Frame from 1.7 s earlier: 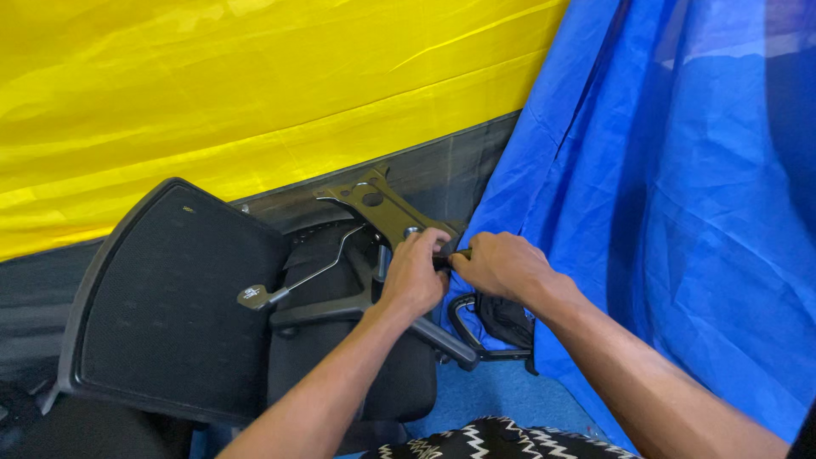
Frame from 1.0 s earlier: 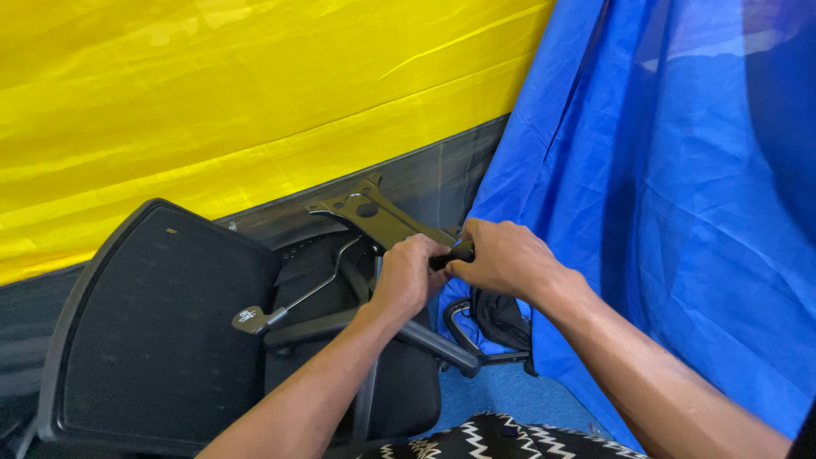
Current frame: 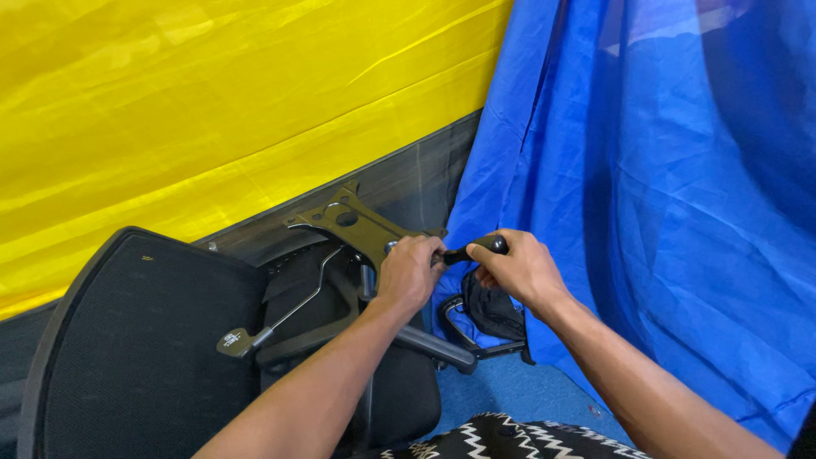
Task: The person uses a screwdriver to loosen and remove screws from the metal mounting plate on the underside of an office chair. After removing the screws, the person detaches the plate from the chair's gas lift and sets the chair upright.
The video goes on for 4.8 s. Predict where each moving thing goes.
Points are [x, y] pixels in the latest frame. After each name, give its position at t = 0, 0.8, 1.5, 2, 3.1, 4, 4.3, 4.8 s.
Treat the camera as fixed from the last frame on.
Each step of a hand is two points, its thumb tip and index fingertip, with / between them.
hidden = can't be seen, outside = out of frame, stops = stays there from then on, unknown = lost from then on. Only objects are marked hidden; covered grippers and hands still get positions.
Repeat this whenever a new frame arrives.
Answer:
black-handled screwdriver: [464, 251] [461, 254] [462, 247] [466, 243] [461, 241] [460, 230] [459, 227] [458, 234]
metal mounting plate with lever on chair base: [366, 229] [359, 232] [356, 231] [357, 234] [356, 232] [356, 221] stops
left hand: [443, 269]/[443, 252] [441, 265]/[443, 253] [442, 261]/[445, 250] [441, 259]/[445, 245] [442, 259]/[443, 246] [441, 248]/[441, 234] [435, 242]/[439, 232] [437, 249]/[440, 233]
right hand: [469, 247]/[474, 258] [476, 232]/[489, 260] [472, 246]/[484, 240] [476, 238]/[487, 229] [466, 232]/[477, 214] [473, 210]/[487, 224] [472, 220]/[487, 223] [467, 208]/[483, 231]

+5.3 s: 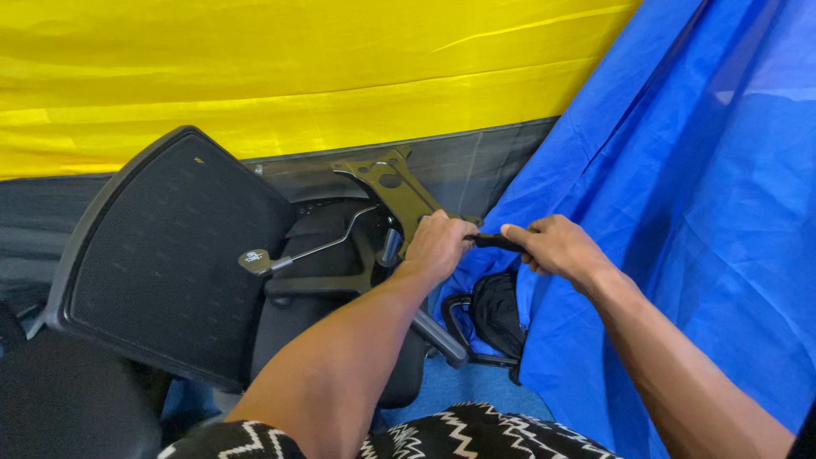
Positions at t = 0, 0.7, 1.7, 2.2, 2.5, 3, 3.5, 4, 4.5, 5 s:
black-handled screwdriver: [490, 240] [490, 238] [488, 252] [518, 249] [509, 255] [464, 295] [423, 371] [419, 415] [409, 425] [390, 414]
metal mounting plate with lever on chair base: [404, 195] [401, 196] [404, 200] [423, 208] [430, 209] [410, 195] [387, 183] [384, 188] [379, 196] [348, 178]
left hand: [471, 247]/[478, 232] [469, 245]/[472, 233] [473, 265]/[474, 242] [357, 221]/[341, 225] [372, 280]/[379, 281] [396, 280]/[399, 275] [394, 259]/[399, 258] [392, 278]/[392, 285] [393, 297]/[388, 300] [378, 294]/[386, 301]
right hand: [503, 228]/[524, 259] [493, 245]/[509, 245] [493, 260]/[503, 273] [525, 242]/[526, 268] [513, 245]/[511, 266] [476, 299]/[465, 310] [432, 388]/[423, 405] [430, 432]/[420, 441] [413, 443]/[413, 443] [400, 428]/[385, 436]

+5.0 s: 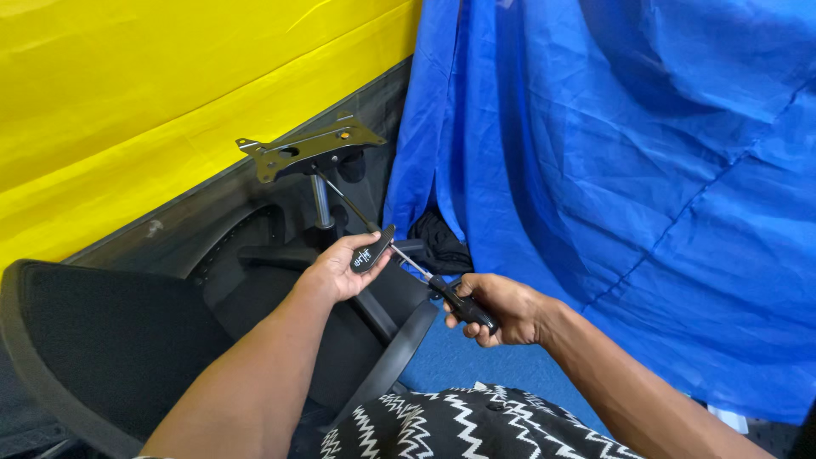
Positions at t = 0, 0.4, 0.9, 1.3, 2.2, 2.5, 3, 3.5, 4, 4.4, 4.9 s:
black-handled screwdriver: [445, 291] [436, 293] [432, 291] [429, 293] [431, 284] [428, 277] [423, 275] stops
metal mounting plate with lever on chair base: [312, 147] [290, 151] stops
left hand: [376, 236]/[382, 241] [373, 235]/[382, 237] [357, 234]/[377, 235] [350, 240]/[372, 237] [401, 261]/[401, 250] [408, 260]/[408, 247] [408, 256]/[402, 250] [407, 252]/[404, 247] [413, 252]/[406, 249] [415, 253]/[402, 249] [412, 257]/[410, 251]
right hand: [457, 293]/[450, 308] [443, 301]/[445, 311] [439, 296]/[438, 306] [437, 296]/[431, 303] [448, 317]/[448, 304] [447, 283]/[441, 294] [436, 271]/[426, 295] [441, 276]/[437, 286] [435, 302]/[455, 295] [429, 308]/[447, 293] [429, 277]/[436, 301]

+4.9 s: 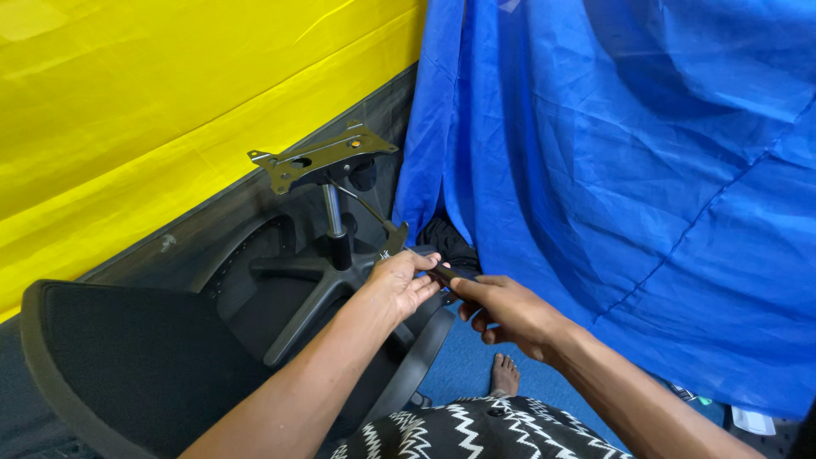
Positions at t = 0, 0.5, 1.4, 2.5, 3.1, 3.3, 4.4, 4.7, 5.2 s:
right hand: [455, 282]/[461, 306] [461, 256]/[462, 276] [460, 279]/[458, 297] [465, 284]/[460, 296] [464, 279]/[457, 289] [463, 286]/[456, 299] [456, 292]/[452, 298] [456, 309]/[471, 292] [451, 302]/[463, 270]

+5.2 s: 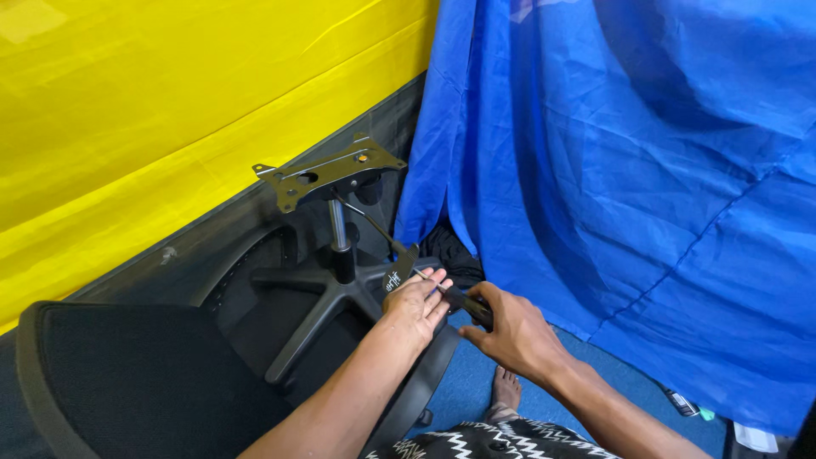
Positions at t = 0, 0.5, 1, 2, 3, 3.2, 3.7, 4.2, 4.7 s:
black-handled screwdriver: [458, 298] [452, 295] [457, 278] [418, 201] [421, 164] [422, 168] [426, 167] [417, 170] [410, 166]
metal mounting plate with lever on chair base: [333, 171] [333, 171] [337, 169] [332, 173] [373, 144] [377, 140] [379, 141] [382, 139] [386, 145]
left hand: [432, 281]/[432, 270] [434, 272]/[434, 263] [415, 256]/[418, 254] [412, 231]/[404, 225] [417, 223]/[409, 223] [421, 227]/[413, 225] [408, 221]/[405, 219] [406, 228]/[400, 226] [401, 231]/[399, 226]
right hand: [459, 327]/[471, 293] [448, 330]/[463, 332] [467, 308]/[473, 285] [418, 211]/[421, 180] [426, 179]/[404, 141] [425, 183]/[399, 143] [428, 179]/[402, 139] [421, 183]/[393, 150] [406, 184]/[387, 140]

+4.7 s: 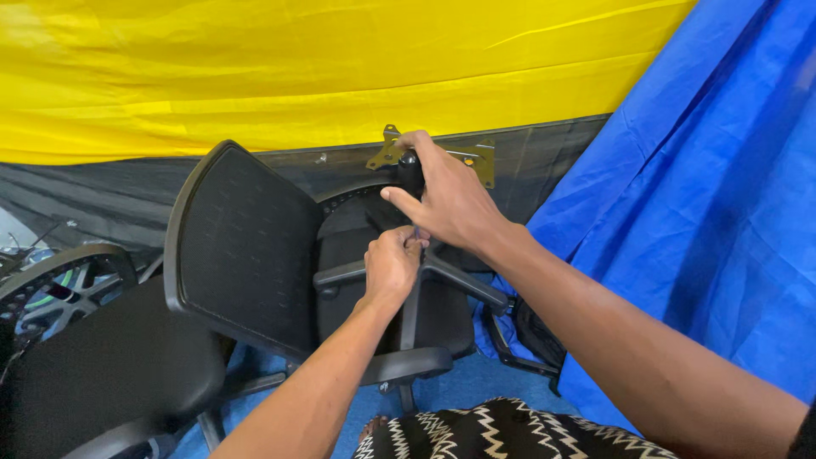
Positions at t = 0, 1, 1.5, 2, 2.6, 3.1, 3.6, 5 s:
right hand: [388, 193]/[405, 145] [390, 190]/[400, 161] [399, 192]/[407, 162] [397, 185]/[409, 156] [395, 181]/[404, 158] [396, 188]/[402, 159] [396, 188]/[405, 158] [403, 194]/[408, 166]

